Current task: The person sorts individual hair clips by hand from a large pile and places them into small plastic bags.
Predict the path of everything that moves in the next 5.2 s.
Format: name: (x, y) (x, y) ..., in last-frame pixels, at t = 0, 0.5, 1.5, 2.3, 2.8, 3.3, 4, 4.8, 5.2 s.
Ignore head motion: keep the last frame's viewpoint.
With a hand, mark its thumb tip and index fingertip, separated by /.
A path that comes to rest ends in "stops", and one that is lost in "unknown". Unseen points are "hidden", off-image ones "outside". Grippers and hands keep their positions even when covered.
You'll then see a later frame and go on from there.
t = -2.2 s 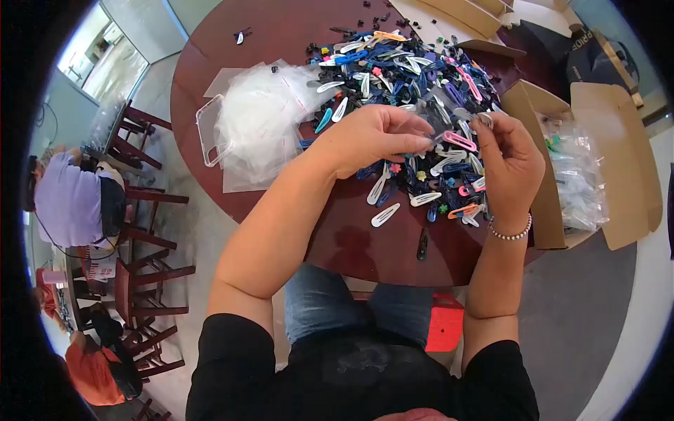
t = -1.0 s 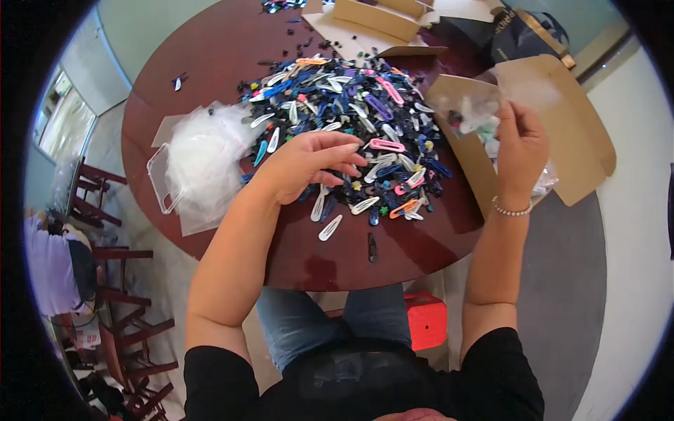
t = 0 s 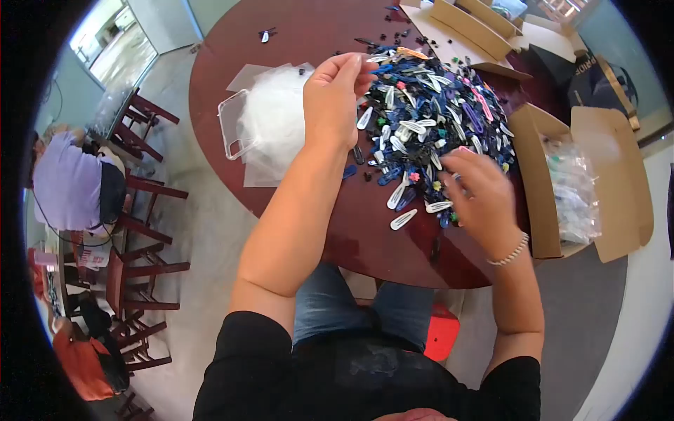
small clear plastic bag: hidden hidden (315, 147) (388, 149) (447, 155) (439, 140) (452, 142) hidden hidden
left hand: (359, 57)/(369, 58) (402, 77)/(402, 74) (445, 131)/(445, 126) (395, 85)/(391, 58) (438, 154)/(436, 152) (432, 137)/(429, 140) (427, 159)/(433, 154) (428, 166)/(438, 154) (433, 158)/(434, 152)
right hand: (449, 176)/(449, 160) (331, 156)/(322, 122) (335, 110)/(337, 110) (385, 103)/(381, 99) (458, 132)/(453, 126) (462, 138)/(469, 123) (444, 159)/(445, 147) (433, 160)/(427, 149) (435, 155)/(429, 141)

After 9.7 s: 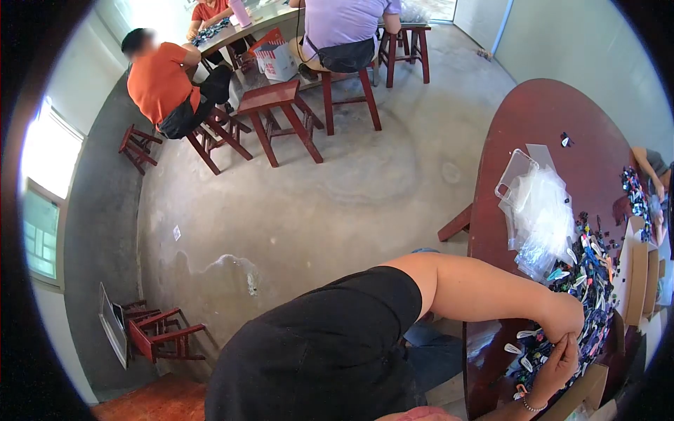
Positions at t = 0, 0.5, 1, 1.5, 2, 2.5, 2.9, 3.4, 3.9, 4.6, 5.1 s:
small clear plastic bag: hidden hidden hidden (587, 324) (589, 310) (589, 313) (582, 323) (590, 306) (589, 308) (595, 311) (598, 291)
small pink flower hair clip: hidden hidden hidden (543, 338) (543, 338) (542, 339) (587, 345) (580, 299) (578, 302) hidden hidden
left hand: (555, 338)/(558, 337) (556, 346)/(561, 344) (558, 349)/(562, 346) (564, 339)/(574, 327) (572, 328)/(579, 311) (569, 330)/(578, 315) (563, 335)/(574, 323) (570, 329)/(578, 314) (571, 324)/(579, 309) (573, 336)/(582, 325) (596, 310)/(593, 307)
right hand: (563, 341)/(568, 333) (566, 340)/(568, 334) (569, 341)/(573, 336) (585, 353)/(592, 349) (542, 355)/(546, 339) (541, 349)/(543, 341) (577, 350)/(589, 341) (563, 345)/(568, 341) (553, 343)/(561, 338) (591, 350)/(598, 346) (551, 347)/(559, 346)

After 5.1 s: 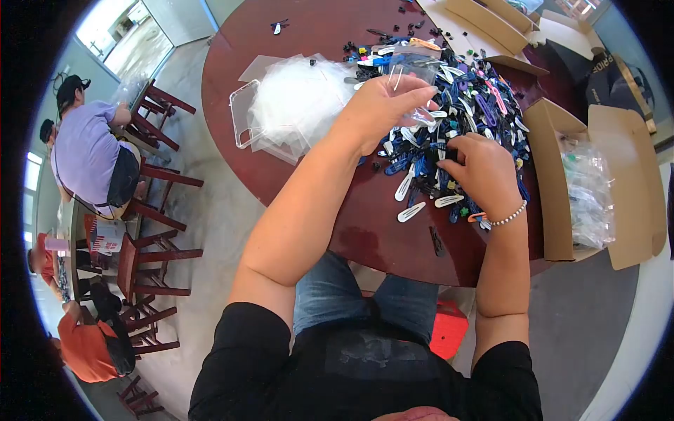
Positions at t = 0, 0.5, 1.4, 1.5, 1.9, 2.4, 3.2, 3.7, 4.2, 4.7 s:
small clear plastic bag: (411, 76) (403, 62) (426, 84) (427, 86) (452, 111) (426, 164) (470, 109) (592, 178) (582, 188) (574, 201)
small pink flower hair clip: hidden hidden hidden hidden hidden hidden (450, 130) (580, 185) (573, 190) (567, 195)
left hand: (431, 89)/(431, 89) (422, 80)/(422, 82) (440, 110)/(437, 107) (441, 113)/(438, 109) (448, 147)/(453, 130) (444, 133)/(450, 128) (425, 82)/(428, 84) (438, 105)/(438, 105) (436, 110)/(437, 110) (432, 111)/(432, 112)
right hand: (448, 164)/(454, 153) (427, 127)/(429, 111) (488, 115)/(487, 104) (489, 116)/(488, 105) (492, 117)/(498, 105) (474, 119)/(470, 109) (495, 123)/(497, 125) (612, 192)/(608, 194) (586, 183)/(589, 170) (580, 192)/(587, 190)

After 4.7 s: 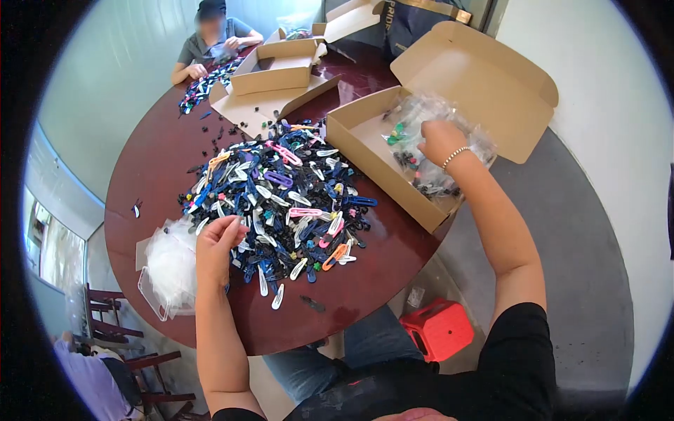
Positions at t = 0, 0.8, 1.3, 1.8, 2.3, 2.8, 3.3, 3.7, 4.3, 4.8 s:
small clear plastic bag: hidden hidden hidden hidden hidden hidden (189, 286) (188, 282) (215, 224) (226, 216)
left hand: (235, 221)/(240, 218) (234, 222)/(238, 218) (236, 222)/(242, 219) (237, 223)/(242, 219) (237, 224)/(241, 219) (201, 215)/(208, 212) (202, 233)/(205, 235) (209, 232)/(210, 229) (207, 222)/(196, 212) (214, 221)/(215, 225)
right hand: (422, 147)/(428, 138) (413, 188)/(392, 167) (433, 182)/(411, 164) (457, 190)/(450, 183) (459, 173)/(452, 175) (404, 172)/(391, 165) (218, 288)/(191, 275) (206, 279)/(199, 272) (238, 221)/(241, 217) (248, 193)/(248, 202)

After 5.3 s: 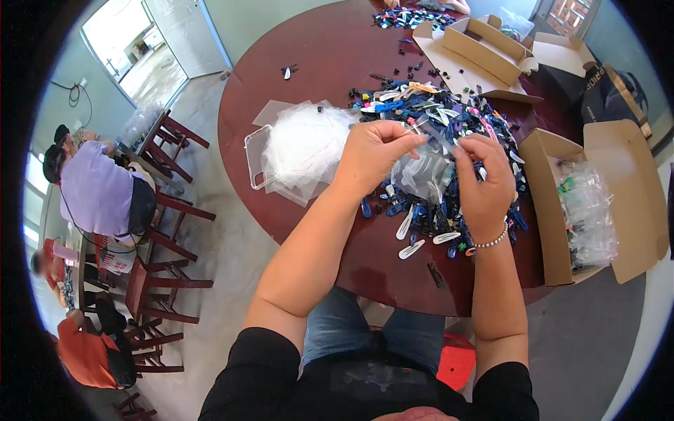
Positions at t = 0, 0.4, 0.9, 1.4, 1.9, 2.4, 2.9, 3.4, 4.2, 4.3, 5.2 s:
small clear plastic bag: (427, 163) (434, 168) (431, 168) (440, 166) (434, 173) (433, 180) (426, 174) (430, 165) (430, 165) (431, 165) (435, 167)
left hand: (420, 140)/(413, 148) (430, 161)/(428, 161) (428, 163)/(426, 164) (431, 164)/(428, 162) (431, 166)/(429, 163) (428, 172)/(433, 166) (429, 188)/(443, 148) (423, 176)/(416, 154) (426, 177)/(419, 153) (427, 177)/(420, 154) (419, 178)/(424, 149)
right hand: (459, 150)/(467, 135) (455, 153)/(456, 142) (451, 162)/(458, 144) (455, 151)/(465, 137) (454, 162)/(458, 159) (448, 173)/(446, 164) (440, 195)/(425, 185) (474, 190)/(473, 170) (456, 202)/(452, 182) (459, 198)/(457, 178) (459, 168)/(460, 155)

